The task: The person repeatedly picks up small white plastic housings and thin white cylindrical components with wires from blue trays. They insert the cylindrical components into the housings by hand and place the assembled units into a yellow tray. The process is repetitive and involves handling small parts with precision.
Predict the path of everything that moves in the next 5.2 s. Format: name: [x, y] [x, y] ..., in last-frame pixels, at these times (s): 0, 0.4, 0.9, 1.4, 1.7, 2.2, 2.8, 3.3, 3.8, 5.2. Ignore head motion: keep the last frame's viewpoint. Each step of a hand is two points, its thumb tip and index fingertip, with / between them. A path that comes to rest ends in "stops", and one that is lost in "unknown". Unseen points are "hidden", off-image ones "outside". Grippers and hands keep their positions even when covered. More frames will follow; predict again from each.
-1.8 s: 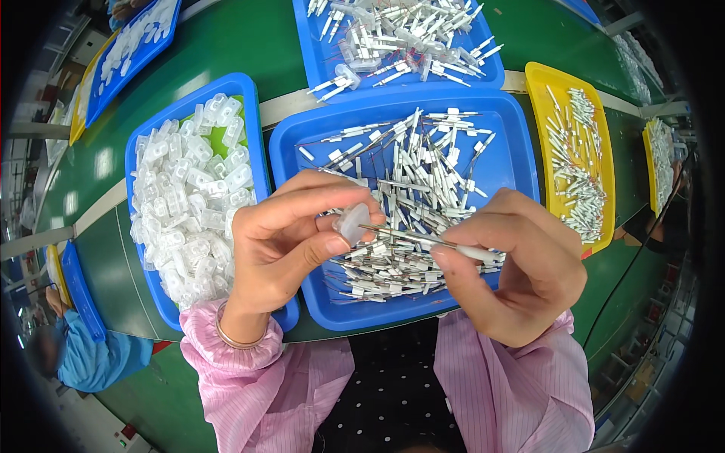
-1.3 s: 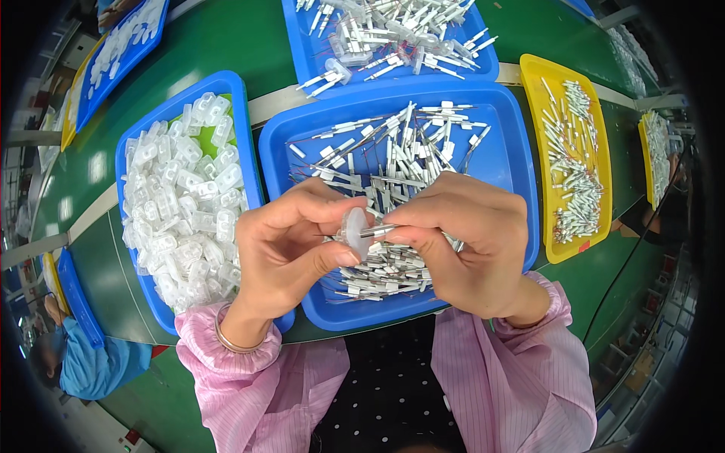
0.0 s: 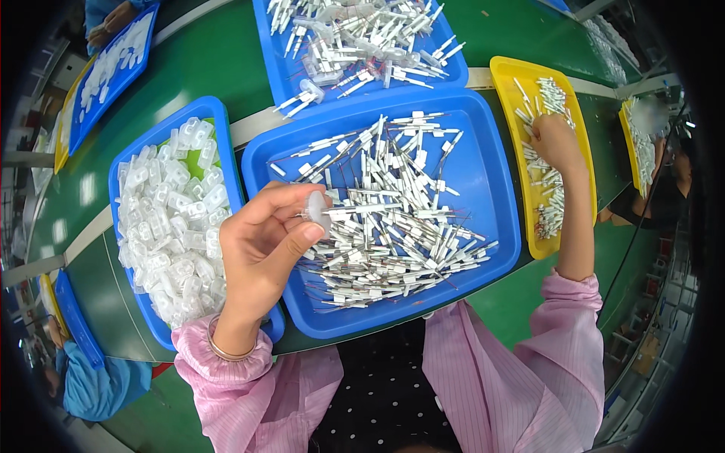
translucent plastic housing: [317, 212] [314, 209] [316, 216] [320, 220] [322, 223] [331, 205] hidden hidden hidden hidden
white wired pin with block: [353, 211] [336, 208] [357, 212] [359, 217] [371, 214] [376, 196] hidden hidden hidden hidden
thin white wired pin: hidden [483, 173] [414, 224] [387, 214] [383, 224] [387, 209] hidden hidden hidden hidden
translucent plastic housing: hidden hidden hidden hidden hidden hidden hidden [213, 174] [291, 197] [317, 224]
white wired pin with block: hidden hidden hidden hidden hidden hidden hidden hidden [365, 179] [415, 228]
left hand: [320, 231]/[316, 189] [307, 221]/[319, 181] [313, 235]/[322, 185] [323, 241]/[325, 192] [329, 248]/[324, 205] [329, 225]/[312, 169] [180, 169]/[179, 149] [208, 163]/[212, 147] [277, 202]/[291, 153] [318, 245]/[323, 199]
right hand: [539, 135]/[539, 133] [480, 183]/[479, 167] [417, 227]/[410, 214] [374, 228]/[370, 211] [364, 232]/[360, 219] [369, 222]/[368, 208] outside [312, 194]/[310, 187] [375, 188]/[366, 174] [403, 233]/[401, 226]

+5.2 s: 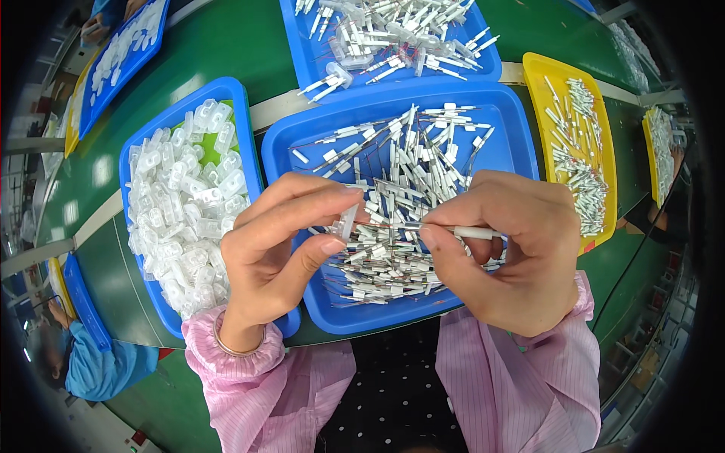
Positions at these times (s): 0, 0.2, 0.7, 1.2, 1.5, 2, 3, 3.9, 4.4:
translucent plastic housing: [347, 221] [348, 221] [341, 220] [343, 225] [344, 237] [348, 226] [333, 188] [333, 206] [341, 209]
white wired pin with block: [453, 231] [450, 233] [443, 234] [427, 240] [403, 239] [384, 235] [368, 181] [388, 211] [386, 213]
thin white wired pin: hidden hidden hidden hidden hidden hidden [511, 168] [444, 226] [421, 213]
left hand: [346, 242]/[356, 194] [347, 241]/[356, 196] [345, 244]/[345, 192] [348, 249]/[347, 191] [342, 258]/[342, 210] [353, 251]/[344, 210] [320, 200]/[335, 163] [333, 229]/[334, 174] [341, 230]/[351, 190]
right hand: [440, 235]/[439, 229] [438, 237]/[436, 227] [439, 233]/[436, 228] [424, 239]/[424, 234] [385, 234]/[389, 229] [378, 239]/[384, 233] [512, 173]/[510, 158] [430, 231]/[441, 226] [393, 226]/[397, 212]

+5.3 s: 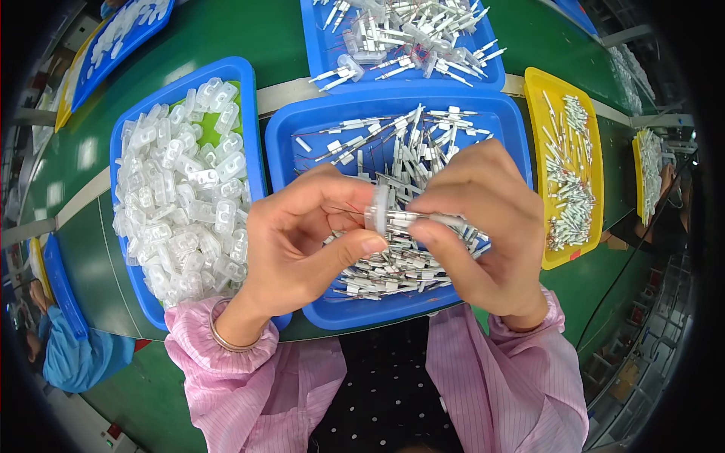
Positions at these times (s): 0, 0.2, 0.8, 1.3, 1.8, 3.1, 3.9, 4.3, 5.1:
thin white wired pin: [424, 228] [407, 230] hidden hidden hidden hidden hidden hidden hidden
translucent plastic housing: hidden hidden hidden [261, 116] [302, 165] [348, 210] [363, 223] [353, 196] [338, 191]
white wired pin with block: hidden hidden hidden hidden [456, 149] [427, 222] [438, 230] [419, 200] [402, 195]
left hand: [377, 241]/[377, 194] [383, 242]/[383, 207] [233, 119]/[221, 104] [245, 127]/[250, 81] [271, 172]/[296, 108] [341, 220]/[359, 167] [360, 241]/[359, 199] [349, 214]/[349, 176] [334, 213]/[353, 163]
right hand: [422, 230]/[433, 198] [416, 219]/[425, 213] outside [350, 149]/[345, 144] [464, 168]/[465, 143] [443, 229]/[446, 216] [415, 246]/[417, 225] [556, 140]/[557, 139] [456, 212]/[464, 197]

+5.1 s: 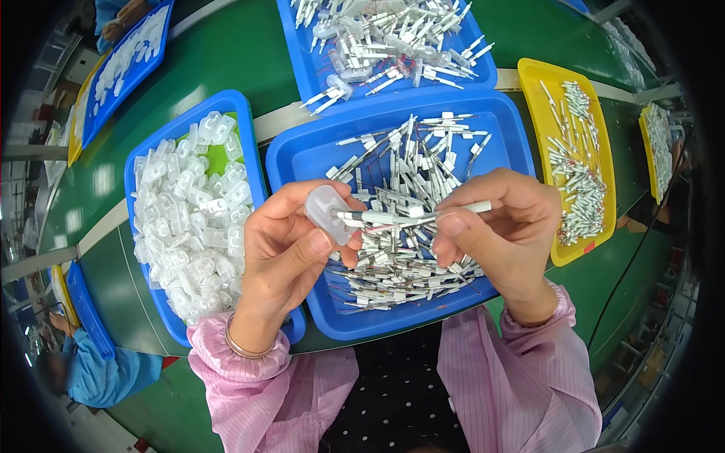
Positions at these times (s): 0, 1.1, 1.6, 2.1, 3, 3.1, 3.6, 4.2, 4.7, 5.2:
translucent plastic housing: [330, 214] [335, 219] [351, 215] [360, 213] [333, 86] [330, 74] stops
white wired pin with block: [379, 217] [386, 223] [400, 216] [401, 221] [315, 62] [309, 52] stops
thin white wired pin: [451, 213] [415, 271] [410, 228] [410, 235] [312, 66] [305, 56] stops
translucent plastic housing: hidden hidden hidden hidden [206, 159] [222, 162] [300, 200] [331, 216] [348, 223] [352, 228]
white wired pin with block: hidden hidden hidden hidden hidden hidden [400, 125] [433, 229] [400, 223] [402, 227]
left hand: [324, 236]/[340, 186] [334, 242]/[338, 188] [343, 237]/[351, 190] [354, 241]/[346, 199] [213, 165]/[203, 142] [220, 167]/[226, 138] [269, 205]/[298, 151] [308, 227]/[333, 174] [345, 240]/[355, 188] [358, 245]/[349, 202]
right hand: [441, 225]/[446, 210] [401, 274]/[422, 260] [381, 235]/[387, 223] [372, 234]/[388, 235] [338, 90]/[333, 85] [370, 141]/[364, 137] [402, 140]/[400, 131] [440, 233]/[439, 216] [409, 232]/[405, 214] [382, 222]/[390, 223]

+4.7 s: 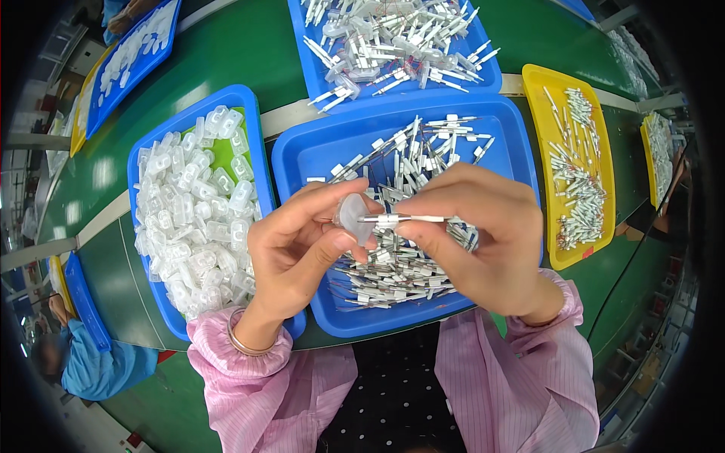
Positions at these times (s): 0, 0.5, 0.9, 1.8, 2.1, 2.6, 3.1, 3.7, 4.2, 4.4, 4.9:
translucent plastic housing: [355, 219] [357, 224] [349, 219] [349, 204] [347, 208] [347, 212] [356, 214] [350, 222] [392, 116] hidden hidden
white wired pin with block: [406, 220] [407, 224] [385, 218] [373, 198] [381, 201] [389, 208] [396, 210] [401, 217] [435, 103] hidden hidden
thin white wired pin: hidden hidden hidden [515, 191] [460, 212] [454, 212] [429, 221] [411, 232] [450, 112] hidden hidden
left hand: [352, 235]/[363, 185] [363, 241]/[355, 199] [345, 229]/[346, 190] [347, 224]/[357, 176] [349, 227]/[354, 180] [352, 235]/[356, 186] [360, 240]/[363, 187] [361, 240]/[347, 195] [268, 173]/[257, 153] [237, 199]/[234, 183] [255, 185]/[242, 145]
right hand: [414, 229]/[411, 211] [388, 219]/[395, 220] [444, 207]/[441, 191] [516, 191]/[518, 174] [457, 219]/[460, 204] [446, 223]/[454, 208] [414, 228]/[415, 212] [384, 230]/[392, 227] [426, 118]/[431, 120] outside/[383, 2] [351, 170]/[353, 168]

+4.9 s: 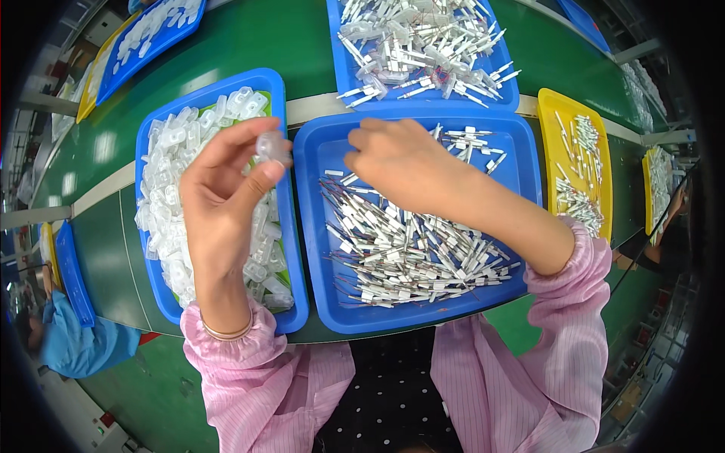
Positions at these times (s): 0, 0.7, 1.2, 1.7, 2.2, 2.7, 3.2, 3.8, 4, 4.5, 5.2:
translucent plastic housing: [272, 149] [331, 185] [375, 215] [360, 216] [358, 217] [363, 221] [368, 215] [367, 223] [367, 224] [371, 232] [360, 207]
white wired pin with block: hidden [460, 164] [411, 203] [459, 224] [417, 230] [418, 245] [423, 230] [425, 233] [415, 236] [418, 226] [402, 204]
left hand: [281, 167]/[272, 124] [331, 187]/[339, 158] [372, 233]/[387, 191] [335, 216]/[375, 179] [318, 214]/[375, 179] [361, 246]/[370, 181] [371, 238]/[379, 180] [376, 253]/[375, 190] [376, 252]/[375, 188] [377, 253]/[374, 205] [368, 225]/[361, 190]
right hand: [371, 167]/[372, 165] [465, 179]/[465, 161] [428, 210]/[403, 198] [453, 233]/[464, 212] [441, 249]/[450, 228] [448, 265]/[459, 243] [454, 247]/[462, 233] [453, 260]/[466, 239] [443, 256]/[455, 239] [407, 234]/[416, 226] [578, 168]/[578, 164]

